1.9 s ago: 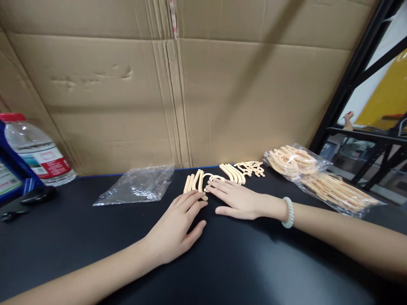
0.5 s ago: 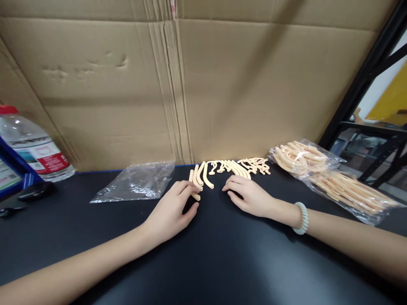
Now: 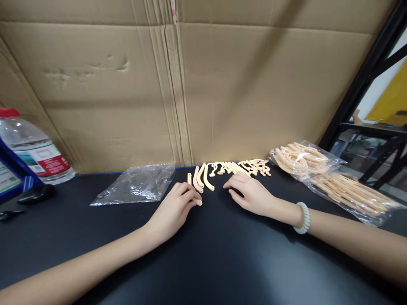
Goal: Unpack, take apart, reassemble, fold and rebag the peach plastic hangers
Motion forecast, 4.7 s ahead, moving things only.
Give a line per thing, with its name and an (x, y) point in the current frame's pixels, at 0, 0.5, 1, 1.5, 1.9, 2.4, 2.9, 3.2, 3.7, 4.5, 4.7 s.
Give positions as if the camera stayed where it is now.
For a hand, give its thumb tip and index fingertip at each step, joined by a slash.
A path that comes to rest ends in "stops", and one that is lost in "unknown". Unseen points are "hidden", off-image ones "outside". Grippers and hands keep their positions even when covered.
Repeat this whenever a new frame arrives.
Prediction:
peach plastic hanger arm: (193, 191) (198, 186) (202, 191) (194, 194) (195, 199) (193, 201) (193, 207) (193, 213) (193, 222) (194, 196) (193, 195)
peach plastic hanger hook: (214, 168) (212, 167) (223, 184) (219, 183) (233, 176) (232, 180) (227, 177) (229, 178) (234, 184) (223, 180) (223, 179)
left hand: (196, 199)/(201, 205) (203, 202)/(211, 204) (214, 204)/(207, 188) (215, 205)/(206, 205) (217, 209)/(207, 208) (217, 209)/(207, 208) (217, 211)/(207, 215) (217, 215)/(208, 222) (221, 221)/(211, 227) (220, 211)/(208, 206) (220, 211)/(208, 204)
right hand: (232, 189)/(225, 190) (213, 171)/(210, 172) (234, 170)/(231, 174) (231, 187)/(235, 185) (233, 183)/(234, 185) (225, 199)/(227, 199) (222, 205)/(224, 206) (222, 206)/(227, 207) (222, 213)/(232, 213) (237, 183)/(232, 180) (238, 170)/(234, 172)

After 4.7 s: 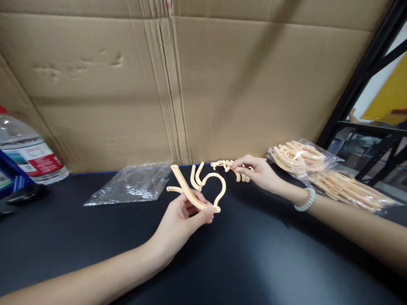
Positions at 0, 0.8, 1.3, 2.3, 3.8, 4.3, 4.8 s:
peach plastic hanger arm: (190, 194) (188, 194) (191, 195) (193, 198) (207, 198) (206, 194) (205, 196)
peach plastic hanger hook: (220, 177) (221, 180) (223, 183) (219, 192) (225, 184) (219, 180) (219, 181)
peach plastic hanger arm: (230, 165) (227, 176) (242, 176) (241, 192) (248, 198) (244, 190) (242, 192)
peach plastic hanger arm: (177, 189) (177, 189) (177, 189) (177, 189) (190, 201) (194, 200) (194, 201)
left hand: (217, 210)/(206, 203) (216, 210)/(205, 203) (217, 212)/(205, 203) (221, 219)/(207, 208) (183, 207)/(194, 198) (197, 214)/(208, 210) (187, 206)/(200, 198)
right hand: (236, 168)/(232, 170) (248, 166)/(244, 165) (235, 196)/(236, 189) (228, 210)/(227, 205) (246, 199)/(243, 196) (241, 191)/(235, 190) (240, 201)/(234, 206)

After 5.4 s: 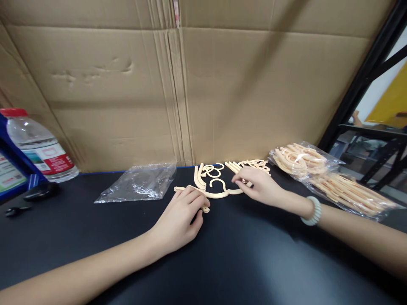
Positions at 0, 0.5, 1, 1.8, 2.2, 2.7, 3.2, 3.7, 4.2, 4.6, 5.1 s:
peach plastic hanger arm: (196, 198) (192, 201) (208, 222) (211, 198) (213, 200) (212, 203) (200, 209) (195, 200) (191, 198) stops
peach plastic hanger hook: (214, 174) (212, 172) (232, 178) (243, 183) (238, 176) (243, 174) (235, 177) (226, 179) stops
peach plastic hanger arm: (232, 168) (232, 168) (232, 168) (232, 168) (232, 168) (232, 168) (232, 168) (232, 168) (234, 168) (241, 171) (233, 170)
left hand: (197, 210)/(208, 213) (205, 205)/(211, 208) (208, 190)/(206, 185) (201, 192)/(197, 195) (204, 199)/(199, 203) (205, 193)/(198, 197) (225, 211)/(215, 196) (220, 207)/(205, 200) (217, 204)/(201, 194) stops
right hand: (238, 181)/(232, 183) (209, 169)/(207, 171) (237, 173)/(232, 177) (237, 190)/(237, 193) (235, 193)/(239, 199) (233, 195)/(238, 198) (228, 200)/(232, 204) (236, 180)/(235, 183) (237, 182)/(235, 184) (237, 182)/(234, 184) (247, 168)/(241, 169)

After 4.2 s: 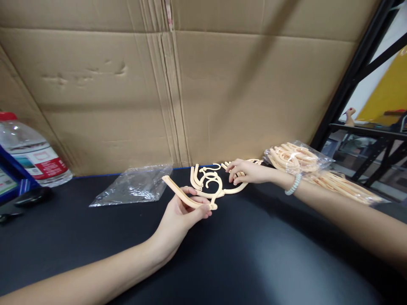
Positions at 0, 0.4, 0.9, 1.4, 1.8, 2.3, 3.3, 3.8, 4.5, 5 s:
peach plastic hanger arm: (186, 199) (186, 199) (186, 199) (187, 199) (189, 200) (188, 208) (197, 211) (209, 215) (206, 202) (207, 202)
peach plastic hanger hook: (218, 176) (217, 176) (218, 178) (231, 196) (217, 195) (216, 210) (208, 196) (218, 183) (220, 179) (222, 179)
peach plastic hanger arm: (229, 169) (236, 171) (226, 170) (226, 178) (224, 190) (229, 189) (241, 197) (240, 202) (237, 204) (239, 199)
left hand: (212, 204)/(196, 195) (210, 204)/(196, 193) (211, 206)/(198, 194) (213, 208)/(198, 196) (219, 217)/(208, 208) (221, 222)/(217, 221) (191, 193)/(179, 188) (204, 223)/(212, 224) (209, 224)/(214, 204) (211, 224)/(215, 205)
right hand: (232, 182)/(230, 185) (232, 183)/(230, 184) (240, 169)/(234, 170) (224, 205)/(222, 194) (222, 216)/(221, 209) (221, 212)/(217, 204) (247, 196)/(246, 191) (249, 197)/(249, 200) (237, 201)/(231, 191) (240, 194)/(235, 196)

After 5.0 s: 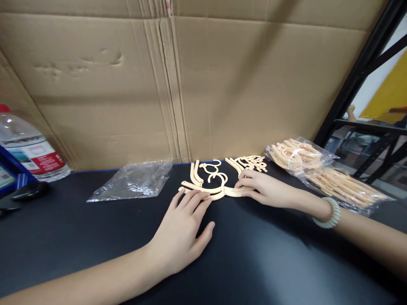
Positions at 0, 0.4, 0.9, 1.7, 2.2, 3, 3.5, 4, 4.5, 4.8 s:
peach plastic hanger arm: (202, 189) (204, 191) (206, 197) (200, 195) stops
peach plastic hanger arm: (192, 175) (192, 175) (192, 175) (192, 175) (192, 175) (189, 176) (191, 178) (203, 205) (191, 208) (191, 211)
peach plastic hanger hook: (216, 164) (216, 164) (216, 164) (216, 164) (216, 164) (207, 166) (226, 154) (227, 190) (236, 176) (232, 174)
left hand: (211, 221)/(215, 201) (206, 214)/(210, 202) (198, 204)/(204, 210) (202, 213)/(212, 216) (206, 221)/(216, 226) (178, 183)/(195, 183) (189, 177)/(197, 176) (215, 214)/(196, 213) (214, 210)/(202, 210) (214, 211)/(201, 215)
right hand: (241, 190)/(236, 193) (241, 193)/(236, 196) (240, 192)/(233, 193) (237, 201)/(233, 200) (236, 210)/(236, 217) (202, 166)/(206, 163) (227, 149)/(227, 152) (230, 191)/(228, 184) (227, 204)/(229, 195) (230, 194)/(230, 201)

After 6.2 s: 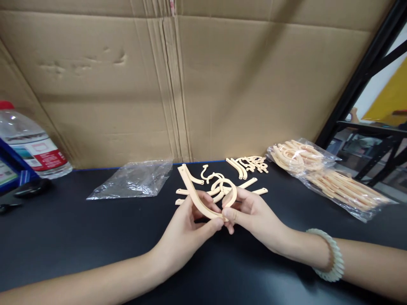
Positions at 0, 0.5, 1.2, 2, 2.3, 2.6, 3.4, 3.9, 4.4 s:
peach plastic hanger arm: (195, 198) (190, 197) (187, 195) (191, 199) (193, 200) (192, 202) (185, 193) (189, 196) (214, 223)
peach plastic hanger hook: (232, 186) (220, 189) (217, 182) (216, 194) (215, 199) (213, 206) (201, 183) (218, 153) (220, 188)
peach plastic hanger arm: (237, 167) (236, 167) (234, 169) (235, 190) (235, 193) (236, 199) (244, 199) (245, 188) (250, 210)
left hand: (225, 217)/(213, 205) (221, 214)/(208, 207) (219, 212)/(206, 205) (220, 221)/(208, 214) (221, 225)/(207, 216) (221, 229)/(208, 216) (216, 210)/(202, 203) (204, 198)/(208, 214) (226, 270)/(229, 258)
right hand: (221, 213)/(227, 212) (240, 177)/(238, 177) (244, 176)/(248, 168) (224, 219)/(223, 209) (221, 223)/(222, 213) (221, 227)/(226, 218) (245, 201)/(247, 195) (253, 191)/(253, 194) (261, 205)/(257, 210)

